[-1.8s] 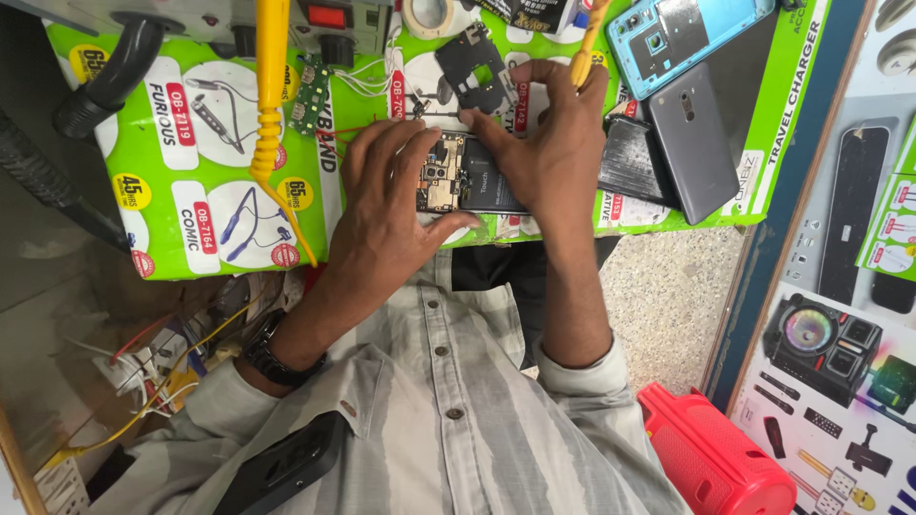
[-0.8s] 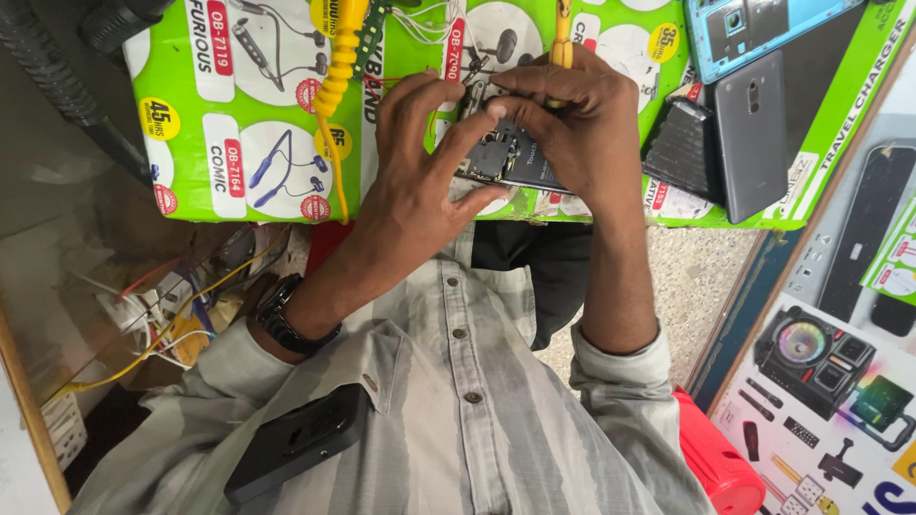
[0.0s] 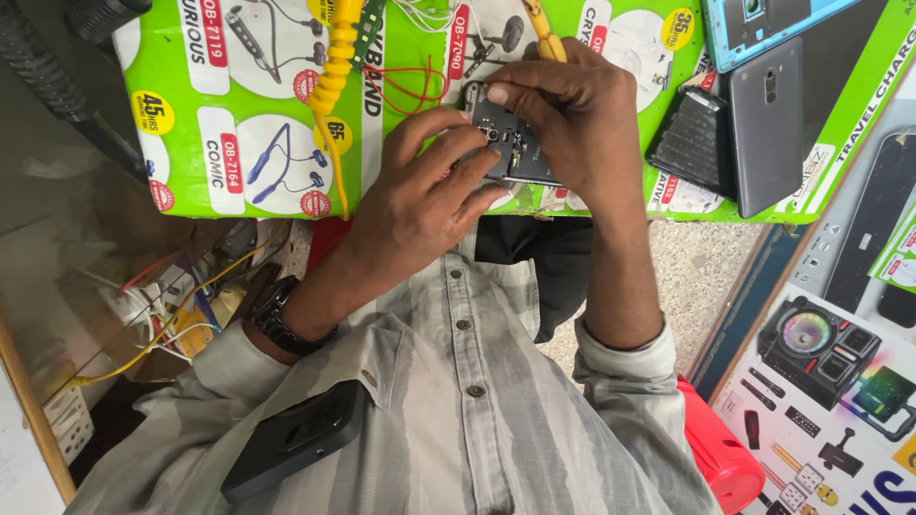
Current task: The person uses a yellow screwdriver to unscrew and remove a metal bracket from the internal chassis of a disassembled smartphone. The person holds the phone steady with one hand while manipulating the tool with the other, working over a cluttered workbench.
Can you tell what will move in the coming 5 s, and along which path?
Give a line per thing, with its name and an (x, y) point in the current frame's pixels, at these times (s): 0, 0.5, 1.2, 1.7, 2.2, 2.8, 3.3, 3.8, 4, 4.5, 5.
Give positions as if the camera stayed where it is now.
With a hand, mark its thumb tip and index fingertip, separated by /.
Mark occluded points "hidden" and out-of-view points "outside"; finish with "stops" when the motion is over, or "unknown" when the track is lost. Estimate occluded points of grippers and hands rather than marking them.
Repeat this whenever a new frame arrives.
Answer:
yellow screwdriver: (550, 46) (570, 85) (512, 73) (488, 81) (533, 101) (842, 131) (783, 87) (784, 81) (820, 85) (780, 12) (810, 20)
black motherboard cover bracket: (499, 134) (491, 117) (484, 124) (479, 123) (495, 130) stops
opened smartphone with exposed battery: (534, 145) (532, 129) (523, 132) (539, 136) (554, 139) stops
left hand: (495, 199)/(492, 158) (493, 187)/(488, 159) (460, 202)/(464, 159) (461, 182)/(471, 136) (463, 181)/(488, 119) (490, 177)/(513, 103) (476, 184)/(510, 121) (482, 179)/(511, 119) (484, 180)/(509, 121) (485, 180)/(506, 122) (491, 177)/(505, 123)
right hand: (495, 91)/(500, 71) (498, 175)/(517, 84) (486, 164)/(485, 93) (481, 171)/(482, 114) (489, 178)/(505, 97) (792, 105)/outside (713, 66)/(892, 108) (712, 64)/(900, 102) (735, 60)/outside (641, 43)/outside (723, 32)/outside

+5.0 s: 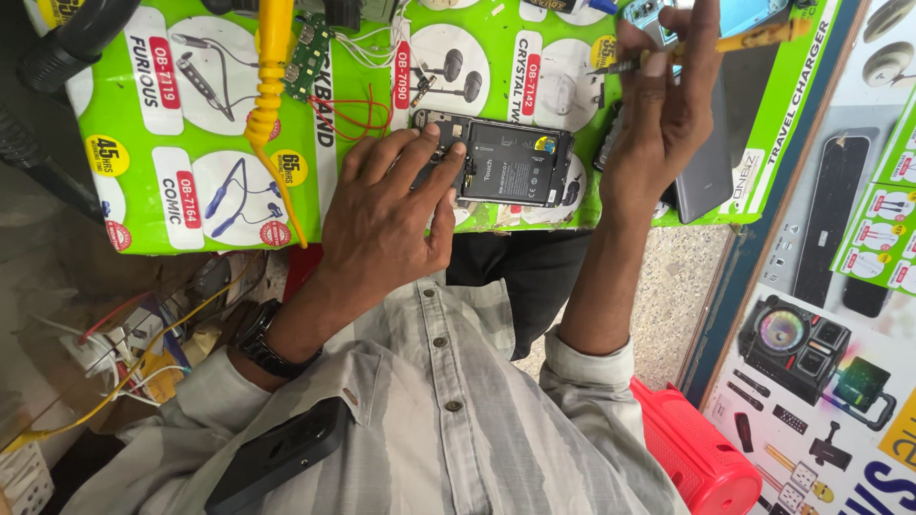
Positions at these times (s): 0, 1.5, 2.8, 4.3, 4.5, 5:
yellow screwdriver: (713, 46) (544, 64) (542, 80) (518, 130) (521, 124) (508, 127)
right hand: (641, 59)/(712, 21) (495, 88)/(625, 16) (490, 101)/(622, 46) (515, 134)/(562, 105) (533, 126)/(577, 106) (519, 121)/(555, 100)

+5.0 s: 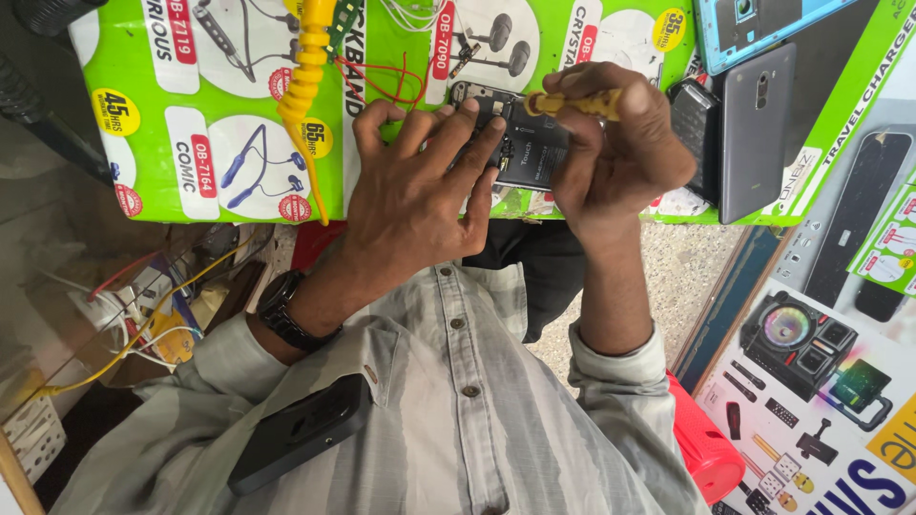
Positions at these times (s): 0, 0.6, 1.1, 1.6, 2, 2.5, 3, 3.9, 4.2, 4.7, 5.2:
yellow screwdriver: (575, 104) (584, 86) (612, 68) (581, 102) (555, 120) (572, 110) (576, 105) (757, 125) (757, 121) (736, 126) (586, 125)
left hand: (487, 174)/(493, 121) (486, 174)/(491, 120) (486, 172)/(493, 120) (488, 174)/(493, 120) (487, 171)/(491, 120) (487, 170)/(491, 120) (489, 167)/(486, 120) (504, 188)/(488, 110) (497, 178)/(493, 120) stops
right hand: (582, 97)/(648, 77) (555, 106)/(660, 65) (550, 71)/(733, 33) (541, 107)/(656, 91) (543, 129)/(606, 97) (578, 108)/(647, 97) (556, 107)/(643, 95) (727, 112)/(863, 151) (727, 107)/(865, 140) (703, 125)/(853, 126) (507, 169)/(531, 120)

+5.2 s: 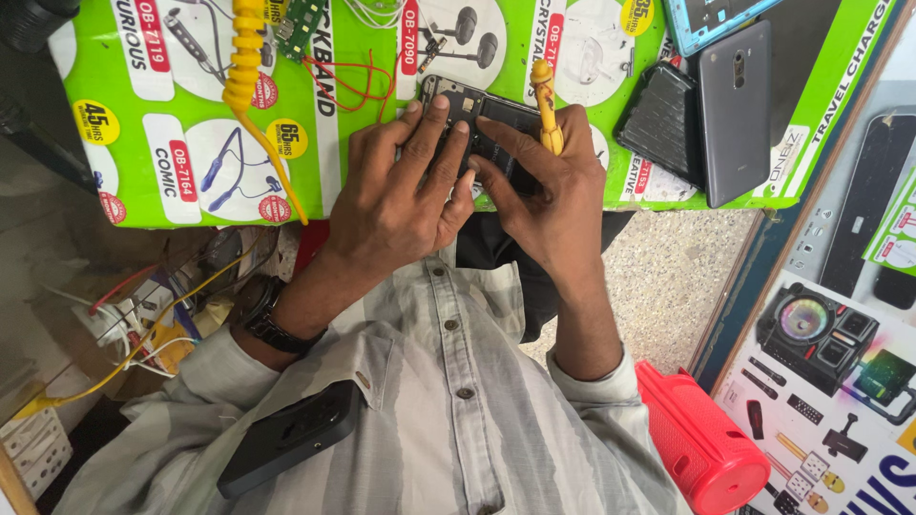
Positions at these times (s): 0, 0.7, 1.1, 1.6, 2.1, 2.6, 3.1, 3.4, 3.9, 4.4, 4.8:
yellow screwdriver: (548, 122) (543, 93) (547, 99) (554, 119) (558, 96) (554, 87) (527, 175) (507, 176) (570, 118) (562, 132) (555, 124)
right hand: (474, 170)/(492, 119) (482, 145)/(490, 125) (485, 149)/(497, 132) (476, 160)/(491, 130) (477, 153)/(496, 128) (480, 152)/(499, 125) (481, 184)/(479, 160) (477, 186)/(476, 166) (496, 159)/(502, 129) (474, 168)/(498, 144) (479, 168)/(494, 156)

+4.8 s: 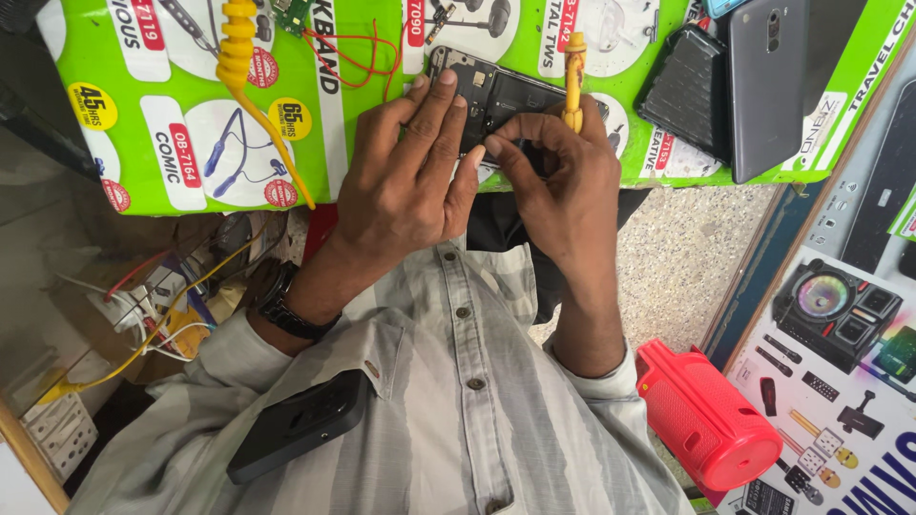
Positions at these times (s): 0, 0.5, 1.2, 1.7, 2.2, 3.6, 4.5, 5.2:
yellow screwdriver: (574, 97) (589, 96) (560, 140) (566, 138) (546, 143) (526, 139) (538, 151) (517, 107)
right hand: (492, 147)/(509, 134) (508, 156)/(523, 133) (500, 163)/(502, 132) (501, 158)/(507, 128) (500, 160)/(490, 131) (527, 155)/(503, 130) (522, 160)/(495, 140) (528, 143)/(499, 127)

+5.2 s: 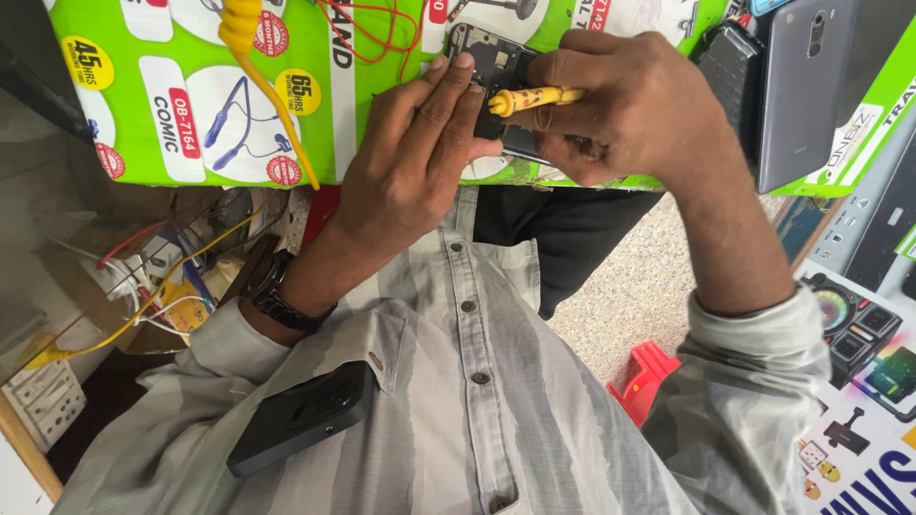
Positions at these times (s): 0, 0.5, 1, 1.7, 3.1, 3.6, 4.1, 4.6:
yellow screwdriver: (544, 97) (597, 84) (568, 110) (560, 140) (652, 83) (566, 110) (596, 102) (577, 96)
left hand: (489, 146)/(473, 84) (487, 144)/(470, 82) (491, 145)/(472, 86) (485, 143)/(471, 87) (489, 154)/(490, 109) (483, 148)/(484, 111) (485, 146)/(491, 100) (492, 153)/(490, 93)
right hand: (552, 136)/(524, 118) (525, 134)/(527, 101) (521, 133)/(522, 114) (531, 150)/(517, 124) (566, 111)/(564, 85) (540, 145)/(524, 112) (547, 130)/(541, 99) (525, 124)/(526, 89)

